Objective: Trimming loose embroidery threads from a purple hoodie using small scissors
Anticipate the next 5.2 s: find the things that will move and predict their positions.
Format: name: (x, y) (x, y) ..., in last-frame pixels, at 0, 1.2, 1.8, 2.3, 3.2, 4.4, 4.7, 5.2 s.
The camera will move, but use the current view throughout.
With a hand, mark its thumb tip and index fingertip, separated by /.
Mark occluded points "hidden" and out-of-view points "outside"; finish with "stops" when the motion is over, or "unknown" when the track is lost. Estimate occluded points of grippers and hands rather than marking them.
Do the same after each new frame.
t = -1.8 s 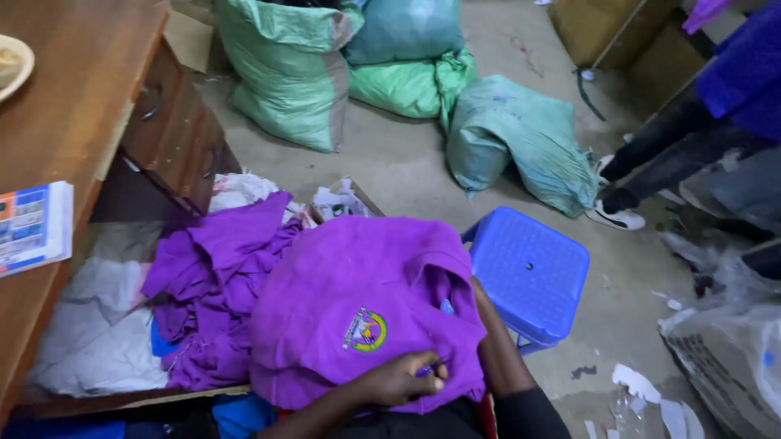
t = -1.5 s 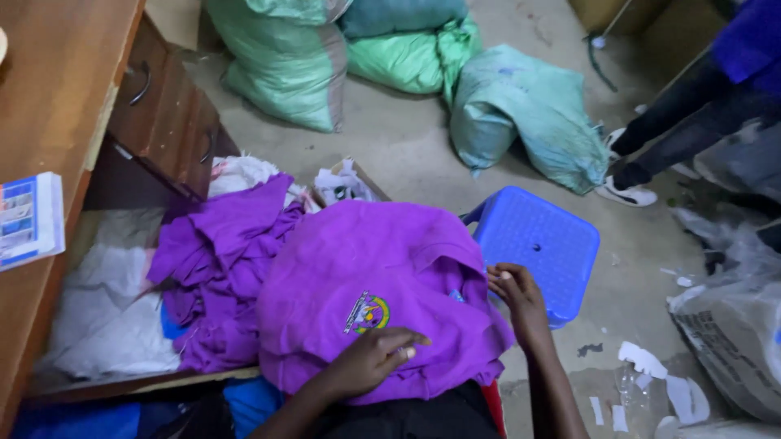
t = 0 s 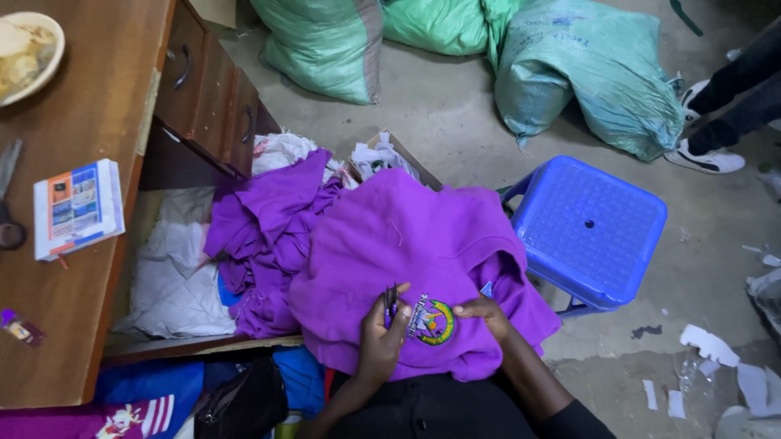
small dark thread scissors: (389, 306) (411, 300) (391, 295) (395, 301) (381, 301) (406, 290) (405, 294) (402, 300)
left hand: (404, 306)/(406, 287) (425, 294)/(427, 273) (406, 295)/(408, 282) (399, 307)/(394, 313) (399, 301)/(402, 305) (412, 295)/(408, 303) (344, 292)/(345, 293) (407, 309)/(401, 270)
right hand: (455, 310)/(436, 311) (455, 313)/(445, 291) (442, 312)/(433, 290) (438, 308)/(437, 307) (440, 311)/(433, 294) (440, 318)/(436, 311) (444, 321)/(445, 308) (444, 316)/(445, 317)

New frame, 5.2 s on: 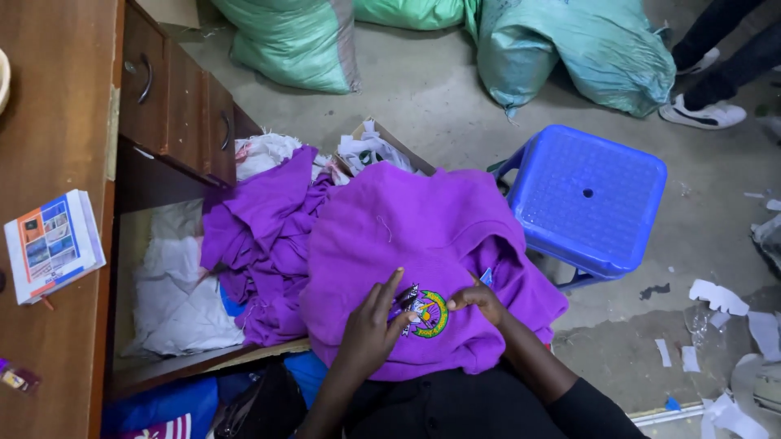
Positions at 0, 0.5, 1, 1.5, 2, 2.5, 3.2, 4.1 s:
left hand: (409, 311)/(398, 271) (397, 309)/(397, 283) (391, 309)/(397, 283) (397, 304)/(400, 279) (395, 305)/(396, 282) (398, 302)/(400, 280) (392, 295)/(398, 280) (396, 307)/(400, 288)
right hand: (449, 308)/(451, 310) (449, 308)/(449, 309) (451, 308)/(450, 307) (450, 310)/(449, 307) (449, 310)/(447, 305) (454, 309)/(444, 290) (464, 302)/(451, 280) (450, 319)/(445, 302)

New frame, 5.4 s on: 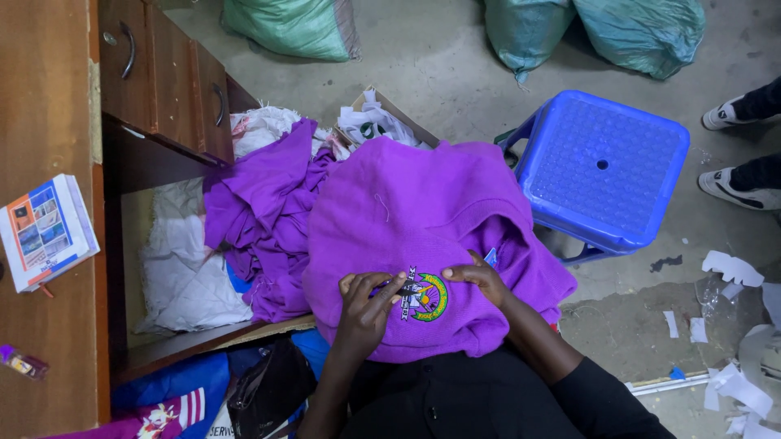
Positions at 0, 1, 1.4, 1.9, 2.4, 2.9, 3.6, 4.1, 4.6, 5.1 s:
small dark thread scissors: (408, 291) (406, 289) (406, 287) (404, 279) (394, 304) (391, 316) (391, 306) (393, 313) (394, 305) (397, 302)
left hand: (398, 296)/(405, 275) (398, 293)/(405, 273) (397, 291)/(408, 275) (393, 283)/(407, 275) (388, 308)/(396, 286) (384, 321)/(389, 299) (383, 309)/(387, 295) (383, 315)/(389, 300) (386, 309)/(393, 295) (388, 309)/(395, 293)
right hand: (449, 273)/(450, 254) (448, 276)/(451, 263) (451, 273)/(453, 255) (451, 278)/(450, 255) (454, 292)/(449, 269) (456, 282)/(448, 269) (452, 272)/(440, 272) (457, 290)/(450, 272) (467, 270)/(455, 259) (458, 277)/(443, 264)

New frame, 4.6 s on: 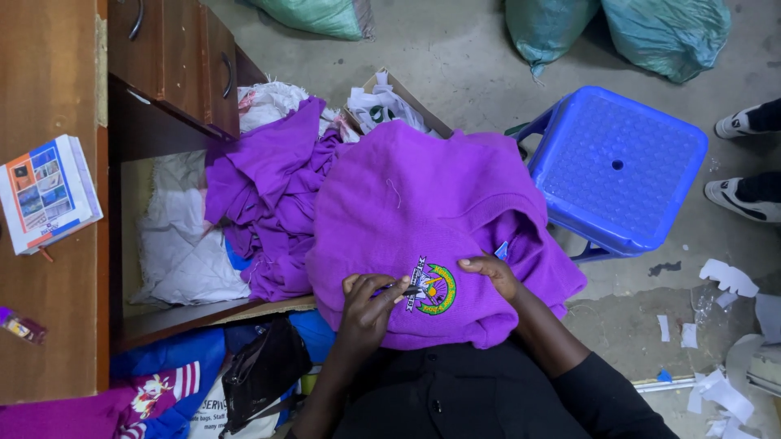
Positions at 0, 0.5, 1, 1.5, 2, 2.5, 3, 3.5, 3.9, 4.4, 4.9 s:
right hand: (475, 262)/(463, 250) (467, 268)/(453, 254) (463, 271)/(455, 263) (464, 283)/(459, 264) (464, 285)/(460, 264) (463, 282)/(458, 263) (463, 276)/(455, 264) (460, 274)/(451, 266) (471, 270)/(459, 253) stops

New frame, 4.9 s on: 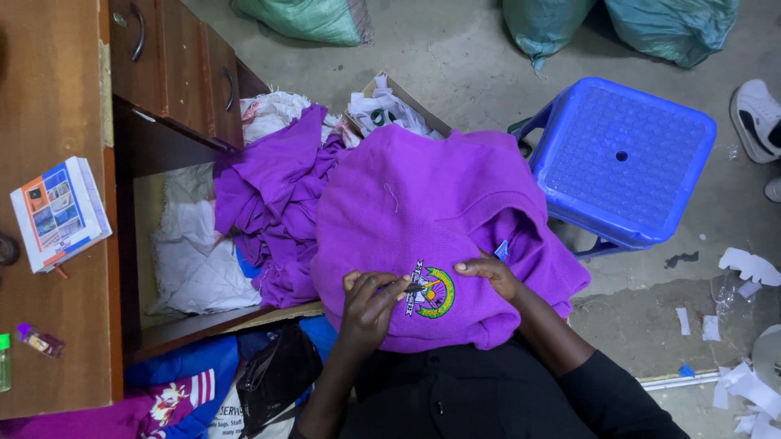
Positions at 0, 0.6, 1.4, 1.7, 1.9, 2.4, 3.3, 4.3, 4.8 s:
left hand: (402, 292)/(410, 281) (405, 292)/(413, 278) (405, 289)/(413, 277) (403, 288)/(410, 274) (404, 289)/(411, 275) (404, 285)/(412, 280) (403, 285)/(410, 272) (409, 287)/(414, 271) (409, 283)/(419, 266)
right hand: (473, 266)/(461, 253) (461, 268)/(451, 254) (466, 265)/(453, 248) (476, 266)/(463, 251) (476, 266)/(464, 251) (470, 265)/(459, 248) (456, 273)/(453, 260) stops

